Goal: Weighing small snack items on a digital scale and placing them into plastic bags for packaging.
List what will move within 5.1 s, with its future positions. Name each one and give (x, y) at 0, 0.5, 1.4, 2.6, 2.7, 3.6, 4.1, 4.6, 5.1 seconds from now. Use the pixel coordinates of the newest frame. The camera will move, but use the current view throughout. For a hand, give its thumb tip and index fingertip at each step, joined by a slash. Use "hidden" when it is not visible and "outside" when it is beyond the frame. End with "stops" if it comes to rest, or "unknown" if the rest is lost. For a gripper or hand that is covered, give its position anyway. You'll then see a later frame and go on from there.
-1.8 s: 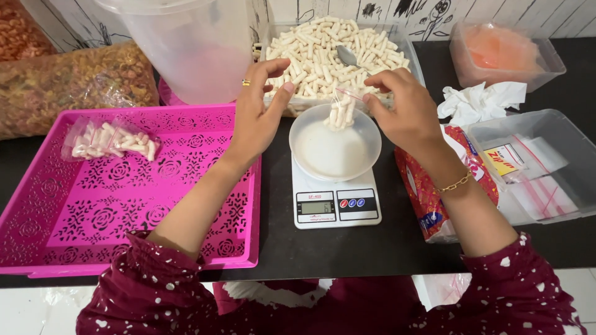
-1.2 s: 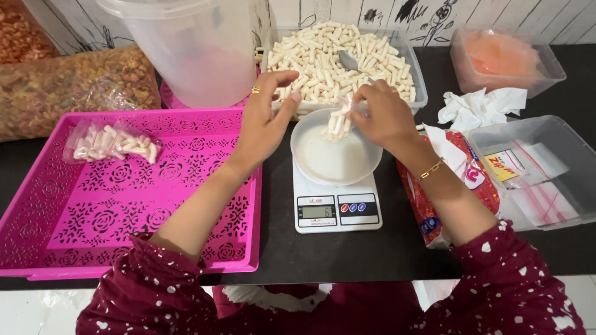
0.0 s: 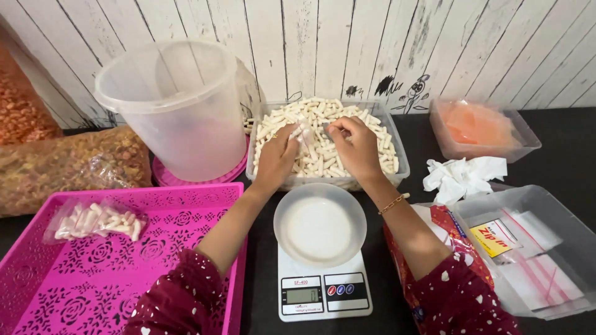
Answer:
small clear zip bag of white snack sticks: (302, 134) (297, 135) (300, 138) (315, 142) (314, 142) (313, 146) (317, 142) (327, 202) (327, 202)
left hand: (297, 140)/(300, 125) (292, 142)/(292, 136) (295, 139)/(295, 135) (312, 143)/(311, 126) (312, 144)/(313, 130) (317, 144)/(317, 135) (304, 131)/(311, 126) (271, 161)/(275, 151) (268, 187)/(270, 173)
right hand: (329, 130)/(328, 129) (329, 132)/(328, 134) (328, 135)/(327, 136) (324, 132)/(322, 129) (320, 133)/(317, 131) (321, 136)/(318, 137) (323, 135)/(326, 132) (332, 184)/(332, 183) (360, 178)/(357, 166)

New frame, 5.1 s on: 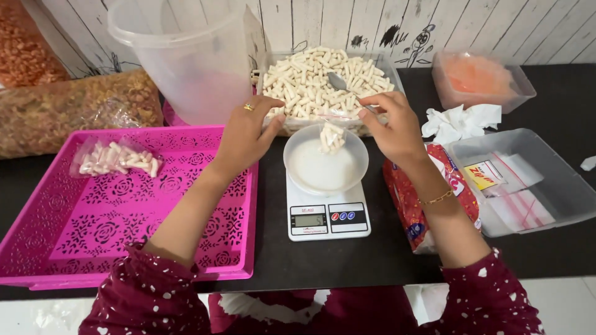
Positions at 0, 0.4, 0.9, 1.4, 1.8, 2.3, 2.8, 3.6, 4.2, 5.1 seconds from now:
small clear zip bag of white snack sticks: (332, 136) (332, 135) (311, 142) (312, 142) (278, 102) (154, 151) (156, 157) (163, 157) (168, 156) (168, 156)
left hand: (280, 117)/(282, 104) (289, 123)/(290, 111) (305, 132)/(302, 98) (310, 133)/(308, 121) (259, 89)/(261, 88) (133, 140)/(137, 151) (150, 152)/(132, 147) (186, 99)/(186, 114) (406, 155)/(392, 153) (395, 120)/(396, 106)
right hand: (363, 112)/(361, 101) (344, 120)/(350, 108) (320, 118)/(321, 116) (313, 123)/(314, 122) (348, 108)/(349, 85) (408, 162)/(403, 152) (401, 178)/(395, 170) (520, 171)/(511, 191) (484, 196)/(486, 186) (444, 110)/(450, 88)

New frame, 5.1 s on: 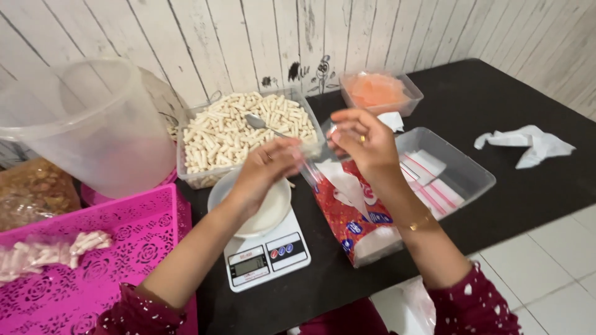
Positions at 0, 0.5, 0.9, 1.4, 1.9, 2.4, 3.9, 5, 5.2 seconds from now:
small clear zip bag of white snack sticks: (317, 152) (242, 102) (245, 116) (239, 114) (240, 116) (241, 115) hidden hidden (231, 122)
left hand: (299, 154)/(300, 140) (237, 99)/(237, 95) (239, 111)/(234, 107) (237, 111)/(228, 102) (238, 113)/(228, 106) (238, 115)/(230, 106) (248, 119)/(251, 108) (238, 128)/(237, 111) (244, 123)/(226, 115)
right hand: (334, 137)/(335, 117) (232, 99)/(231, 90) (241, 121)/(242, 110) (242, 110)/(241, 110) (236, 125)/(240, 109) (249, 108)/(246, 109) (252, 129)/(250, 118) (234, 127)/(233, 127) (255, 92)/(258, 95)

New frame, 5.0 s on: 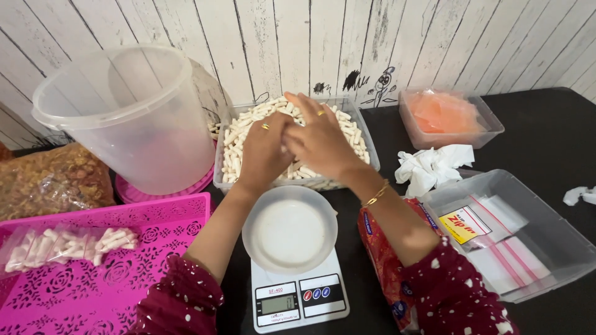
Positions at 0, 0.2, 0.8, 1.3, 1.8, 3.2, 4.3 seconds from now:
metal spoon: hidden (315, 142) (322, 126) (336, 128) (325, 132) (284, 122) (318, 136)
left hand: (288, 142)/(291, 124) (296, 137)/(278, 126) (296, 150)/(276, 137) (296, 154)/(276, 144) (294, 151)/(273, 141) (300, 137)/(275, 130) (286, 149)/(271, 138)
right hand: (285, 142)/(283, 140) (316, 106)/(317, 108) (342, 116)/(344, 117) (357, 111)/(352, 114) (347, 122)/(341, 125) (294, 109)/(287, 113) (342, 121)/(337, 124)

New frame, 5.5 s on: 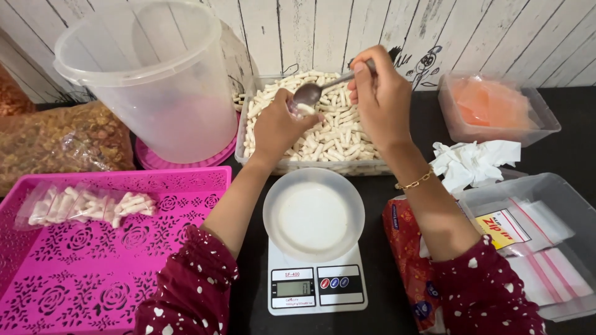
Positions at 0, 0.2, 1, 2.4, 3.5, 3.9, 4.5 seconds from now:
small clear zip bag of white snack sticks: (301, 110) (302, 110) (287, 102) (295, 107) (301, 113) (297, 108) (295, 109)
metal spoon: (330, 84) (316, 97) (355, 87) (321, 91) (333, 101) (344, 88) (320, 84)
left hand: (325, 118)/(292, 109) (324, 111)/(302, 104) (316, 99)/(290, 98) (319, 116)/(294, 104) (321, 128)/(300, 107) (323, 121)/(300, 102) (322, 113)/(306, 91)
right hand: (359, 64)/(352, 71) (337, 81)/(329, 89) (400, 62)/(388, 72) (365, 72)/(355, 77) (382, 73)/(371, 81) (402, 70)/(390, 75) (370, 68)/(358, 75)

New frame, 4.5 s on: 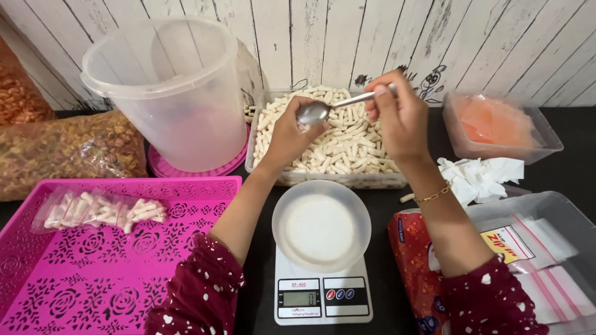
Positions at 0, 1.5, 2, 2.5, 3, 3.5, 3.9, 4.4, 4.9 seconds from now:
small clear zip bag of white snack sticks: (306, 122) (338, 127) (329, 193) (321, 214) (321, 214) (306, 211) (296, 218) (281, 203) (158, 214)
metal spoon: (339, 104) hidden (328, 189) stops
left hand: (332, 127)/(317, 105) (348, 142)/(346, 121) (304, 168)/(292, 151) (274, 176)/(270, 162) (278, 183)/(275, 170) (284, 189)/(279, 182) (293, 195)/(292, 191) (281, 182)/(279, 173) (166, 200)/(160, 208)
right hand: (381, 87)/(369, 93) (343, 120)/(348, 114) (334, 174)/(333, 174) (339, 188)/(345, 166) (347, 202)/(349, 187) (308, 223)/(322, 191) (304, 215)/(319, 171) (323, 189)/(322, 167) (396, 259)/(390, 221)

